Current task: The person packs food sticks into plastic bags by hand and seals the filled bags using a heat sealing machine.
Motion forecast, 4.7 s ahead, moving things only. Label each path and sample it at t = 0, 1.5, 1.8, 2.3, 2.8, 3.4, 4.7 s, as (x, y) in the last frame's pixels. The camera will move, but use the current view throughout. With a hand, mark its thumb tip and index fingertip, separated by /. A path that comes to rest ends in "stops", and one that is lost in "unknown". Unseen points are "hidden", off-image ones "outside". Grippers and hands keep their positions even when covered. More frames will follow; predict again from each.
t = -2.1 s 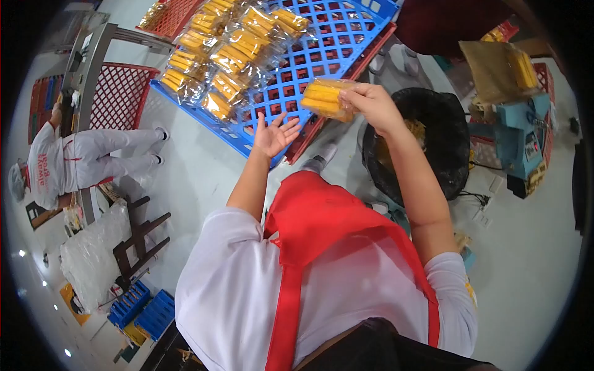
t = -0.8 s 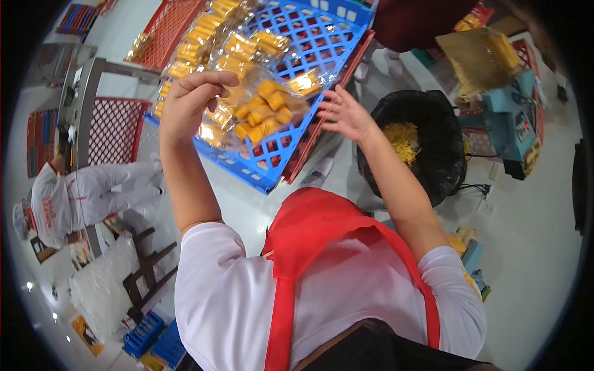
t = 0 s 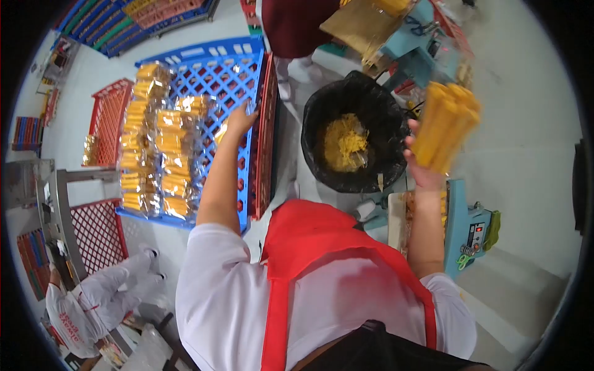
clear bag of yellow sticks: (222, 133) (230, 209) (224, 213) stops
clear bag of yellow sticks: (444, 125) (403, 123) (401, 91) (416, 77) (393, 74) (397, 92) (403, 123)
left hand: (258, 115)/(246, 101) (229, 223)/(232, 219) (244, 161)/(239, 145) (417, 81)/(404, 42) (378, 83)/(359, 23) (406, 128)/(343, 32) (391, 116)/(399, 84)
right hand: (456, 143)/(430, 117) (417, 133)/(385, 111) (428, 113)/(404, 93) (460, 126)/(441, 98) (436, 107)/(392, 84) (440, 116)/(400, 93) (469, 125)/(465, 94)

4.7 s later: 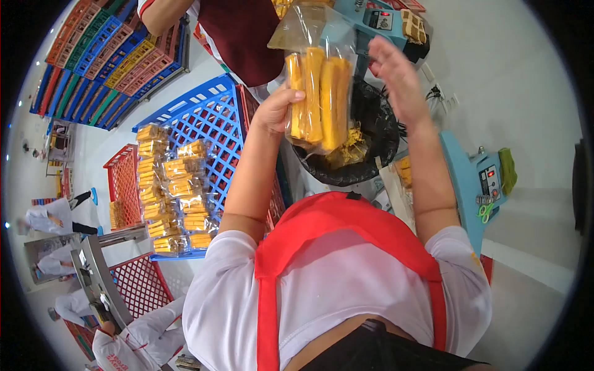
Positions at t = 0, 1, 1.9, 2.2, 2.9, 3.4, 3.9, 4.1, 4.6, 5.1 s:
clear bag of yellow sticks: (318, 97) (316, 79) (319, 82) (320, 78) (326, 76) (338, 73) (309, 107) (313, 100) (323, 108) (257, 141)
left hand: (303, 97)/(314, 67) (272, 86)/(300, 65) (278, 88)/(300, 70) (287, 83)/(304, 70) (290, 78)/(303, 68) (338, 101)/(285, 48) (267, 108)/(291, 85) (263, 89)/(295, 76) (289, 97)/(314, 88) (206, 155)/(228, 133)
right hand: (384, 66)/(377, 42) (349, 124)/(346, 99) (360, 109)/(350, 125) (352, 125)/(350, 120) (353, 80)/(357, 82) (309, 48)/(318, 54) (249, 108)/(233, 69) (254, 87)/(261, 84) (274, 96)/(291, 105) (220, 72)/(220, 48)

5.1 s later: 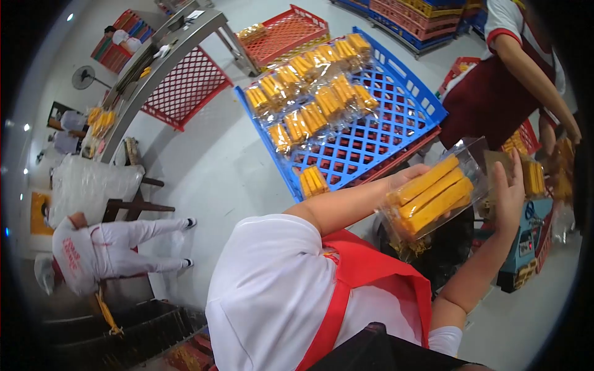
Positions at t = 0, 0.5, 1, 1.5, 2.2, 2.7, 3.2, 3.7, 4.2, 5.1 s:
clear bag of yellow sticks: (432, 195) (421, 147) (434, 137) (385, 178) (331, 173) (332, 177) (332, 177) (332, 177) hidden hidden
clear bag of yellow sticks: (329, 100) (329, 100) (329, 100) (329, 100) (329, 100) (329, 100) (355, 110) (472, 215) (506, 232) (502, 240)
left hand: (435, 169)/(458, 188) (367, 123)/(418, 140) (416, 130)/(433, 130) (371, 167)/(385, 171) (299, 162)/(301, 158) (342, 141)/(344, 125) (354, 89)/(355, 87) (529, 169)/(534, 158) (507, 275)/(537, 230) (503, 275)/(529, 237)
right hand: (499, 164)/(510, 151) (484, 180)/(477, 177) (460, 196)/(452, 186) (409, 176)/(402, 177) (328, 187)/(323, 189) (350, 202)/(350, 201) (407, 213)/(401, 210) (480, 258)/(473, 227) (500, 287)/(498, 259) (500, 290)/(499, 264)

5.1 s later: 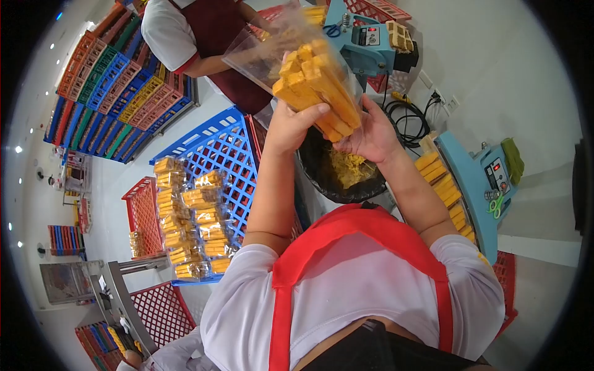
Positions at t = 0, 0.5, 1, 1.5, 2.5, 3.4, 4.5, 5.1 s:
clear bag of yellow sticks: (317, 91) (301, 90) (320, 85) (336, 95) (348, 119) (357, 131) (241, 217) (245, 212)
left hand: (325, 107)/(298, 63) (277, 102)/(289, 72) (341, 111)/(272, 69) (345, 126)/(295, 65) (324, 103)/(355, 96) (331, 113)/(358, 107) (230, 245)/(235, 243) (242, 252)/(238, 251)
right hand: (365, 96)/(331, 101) (365, 98)/(333, 109) (364, 91)/(339, 89) (375, 98)/(345, 95) (329, 89)/(324, 98) (334, 97)/(325, 108) (243, 210)/(246, 213) (250, 216)/(254, 219)

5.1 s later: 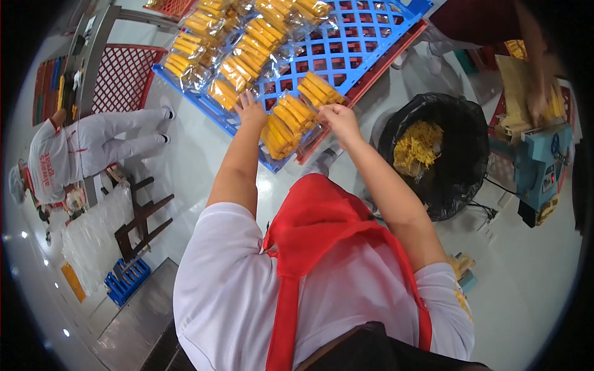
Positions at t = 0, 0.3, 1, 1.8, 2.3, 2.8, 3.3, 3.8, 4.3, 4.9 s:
clear bag of yellow sticks: (237, 72) (237, 72) (250, 57) (501, 222) (515, 217) (505, 254) (533, 230) (534, 220) (528, 229) (528, 229)
left hand: (260, 109)/(257, 102) (263, 109)/(257, 98) (218, 53)/(221, 41) unknown
right hand: (322, 107)/(319, 112) (328, 113)/(327, 114) (409, 168)/(404, 161) (507, 272)/(506, 237) (503, 285)/(507, 249) (509, 297)/(521, 276) (512, 298)/(524, 266) (507, 310)/(519, 281) (510, 298)/(514, 275) (511, 305)/(519, 281)

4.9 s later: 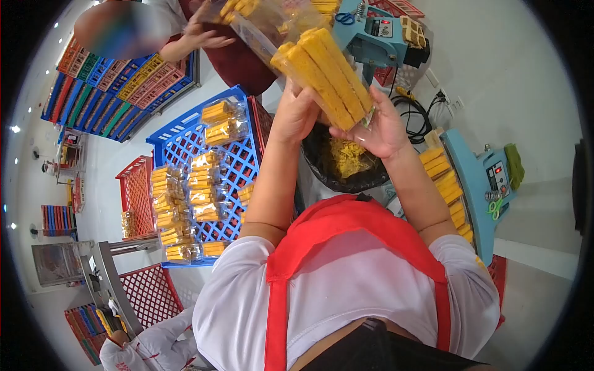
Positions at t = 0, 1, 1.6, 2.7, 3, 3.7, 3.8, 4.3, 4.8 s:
clear bag of yellow sticks: (323, 79) (357, 126) (376, 125) (206, 188) (224, 175) (227, 176) (226, 175) (241, 176) (284, 180)
clear bag of yellow sticks: (214, 249) (214, 249) (214, 249) (214, 249) (214, 249) (214, 249) (209, 247) (235, 159) (357, 111)
left hand: (309, 84)/(310, 57) (327, 110)/(356, 102) (342, 103)/(375, 102) (249, 199)/(269, 191) (229, 237)/(230, 234) (236, 243)/(221, 243) (227, 243)/(212, 243) (210, 166)/(211, 153) (351, 43)/(361, 52)
right hand: (375, 87)/(342, 86) (374, 73)/(351, 54) (357, 89)/(338, 96) (240, 126)/(245, 130) (236, 152)/(237, 156) (246, 169)/(249, 173) (247, 169)/(251, 173) (269, 125)/(271, 125) (397, 109)/(368, 108)

